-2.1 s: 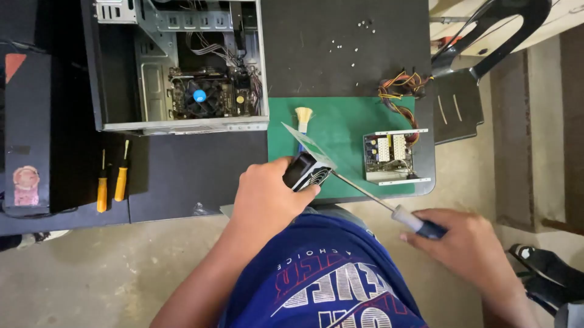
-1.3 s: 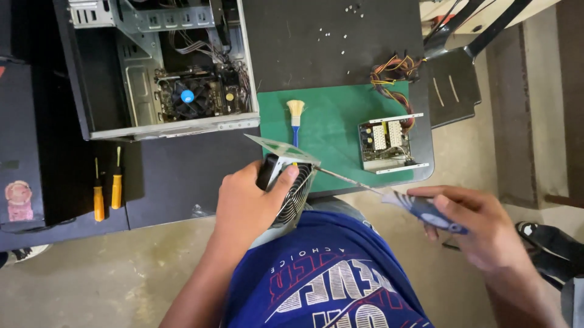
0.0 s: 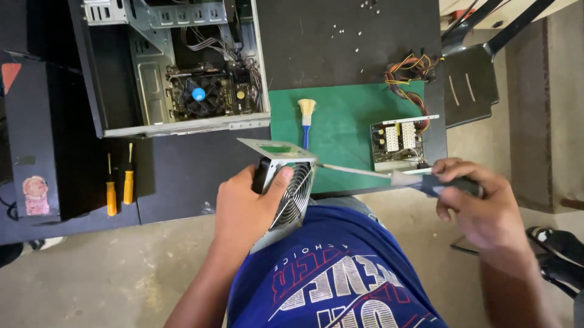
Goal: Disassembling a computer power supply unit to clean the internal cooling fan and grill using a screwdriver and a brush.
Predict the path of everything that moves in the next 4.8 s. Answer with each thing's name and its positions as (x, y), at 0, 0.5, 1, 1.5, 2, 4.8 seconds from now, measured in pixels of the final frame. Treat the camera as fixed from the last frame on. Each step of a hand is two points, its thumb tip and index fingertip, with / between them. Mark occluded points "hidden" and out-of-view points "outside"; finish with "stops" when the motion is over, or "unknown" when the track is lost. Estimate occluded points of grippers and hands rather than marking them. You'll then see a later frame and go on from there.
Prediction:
blue and grey screwdriver: (398, 179) (391, 188) (365, 151) (344, 140) (346, 150) (346, 150)
grey metal power supply cover: (287, 182) (285, 185) (283, 192) (309, 182) (161, 202) hidden
black cooling fan: (262, 178) (259, 181) (282, 195) (291, 203) (161, 206) hidden
round wire fan grill: (293, 194) (291, 196) (288, 194) (320, 204) (169, 203) hidden
left hand: (288, 172)/(266, 196) (283, 174)/(262, 200) (272, 171)/(266, 179) (316, 195)/(293, 194) (130, 201)/(131, 204) unknown
right hand: (444, 195)/(445, 186) (419, 202)/(413, 187) (369, 168)/(371, 160) (343, 165)/(345, 150) (376, 171)/(366, 167) (371, 39)/(375, 34)

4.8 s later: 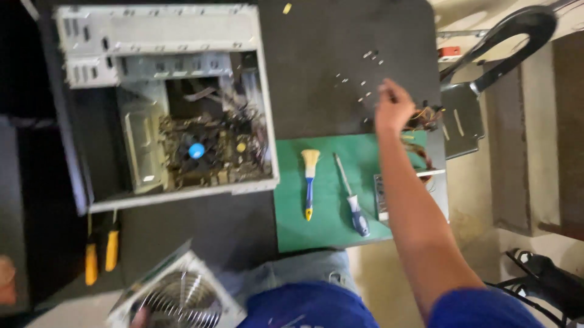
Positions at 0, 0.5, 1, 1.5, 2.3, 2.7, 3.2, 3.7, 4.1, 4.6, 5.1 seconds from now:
grey metal power supply cover: hidden (237, 271) (297, 257) (372, 281) (341, 326) outside (307, 303) (278, 265) (291, 266) (275, 281) (260, 284)
black cooling fan: hidden (236, 279) (214, 280) (194, 241) outside stops
round wire fan grill: hidden (243, 272) (305, 262) (408, 284) (334, 297) outside (298, 300) (285, 260) (300, 266) (281, 284) hidden
right hand: (380, 90)/(384, 85) (269, 270)/(276, 272) (342, 242)/(338, 260) (399, 237)/(385, 248) (319, 235)/(302, 234) outside/(354, 267) (328, 246)/(284, 257) (302, 244)/(265, 237) (305, 242)/(284, 231) (299, 263)/(271, 258) (306, 218)/(305, 205)

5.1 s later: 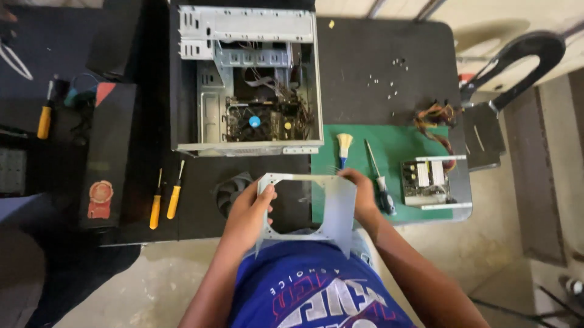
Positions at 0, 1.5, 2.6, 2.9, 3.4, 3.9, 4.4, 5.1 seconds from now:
grey metal power supply cover: (306, 210) (359, 228) (355, 231) (348, 223) (350, 196) (387, 167) (402, 161) (394, 157)
left hand: (272, 184)/(263, 182) (287, 315)/(312, 231) (308, 313)/(306, 241) (308, 305)/(305, 240) (250, 279)/(267, 180) (294, 246)/(275, 123) (314, 253)/(298, 120) (313, 228)/(300, 123)
right hand: (336, 189)/(336, 178) (457, 269)/(381, 209) (473, 273)/(377, 218) (447, 261)/(366, 157) (427, 231)/(373, 153) (465, 230)/(430, 106) (482, 228)/(449, 91) (477, 209)/(423, 106)

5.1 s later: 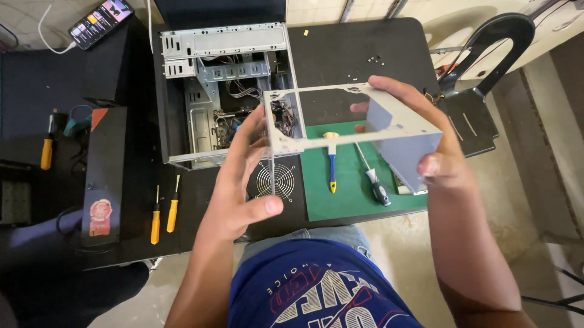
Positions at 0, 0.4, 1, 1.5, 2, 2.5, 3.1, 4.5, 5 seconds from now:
grey metal power supply cover: (347, 129) (324, 157) (349, 102) (323, 88) stops
round wire fan grill: (275, 181) (275, 181) (275, 181) (275, 181) (275, 181) (277, 179) (285, 183) (298, 196) (294, 202)
blue-handled paintbrush: (331, 162) (331, 162) (331, 162) (331, 162) (331, 162) (331, 162) (332, 163) (318, 202) (345, 196)
left hand: (278, 199)/(263, 112) (273, 182)/(288, 188) (277, 209)/(278, 209) (264, 206)/(264, 208) (248, 204)/(233, 197) (297, 201)/(262, 164) (301, 197)/(273, 161) (266, 180)/(303, 168) (266, 188)/(299, 173)
right hand: (422, 163)/(373, 84) (353, 175)/(358, 172) (362, 126)/(364, 130) (330, 133)/(328, 135) (330, 207)/(328, 209) (322, 208)/(321, 207) (330, 191)/(339, 185) (344, 206)/(327, 206) (361, 196)/(347, 199)

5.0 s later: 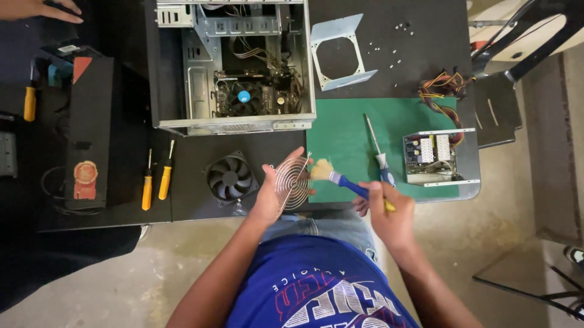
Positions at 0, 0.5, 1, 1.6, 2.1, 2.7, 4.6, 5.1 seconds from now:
round wire fan grill: (293, 183) (298, 186) (290, 179) (292, 172) (289, 166) (280, 171) hidden hidden
blue-handled paintbrush: (350, 185) (353, 184) (330, 199) (321, 197) (315, 199) (324, 189) hidden hidden
left hand: (264, 166)/(302, 151) (277, 167)/(310, 156) (264, 162)/(301, 149) (263, 158)/(298, 141) (261, 153)/(299, 140) (253, 152)/(294, 141) unknown
right hand: (368, 185)/(351, 187) (370, 181)/(355, 184) (352, 198)/(337, 202) (343, 187)/(329, 198) (335, 192)/(321, 202) (347, 180)/(335, 191) unknown

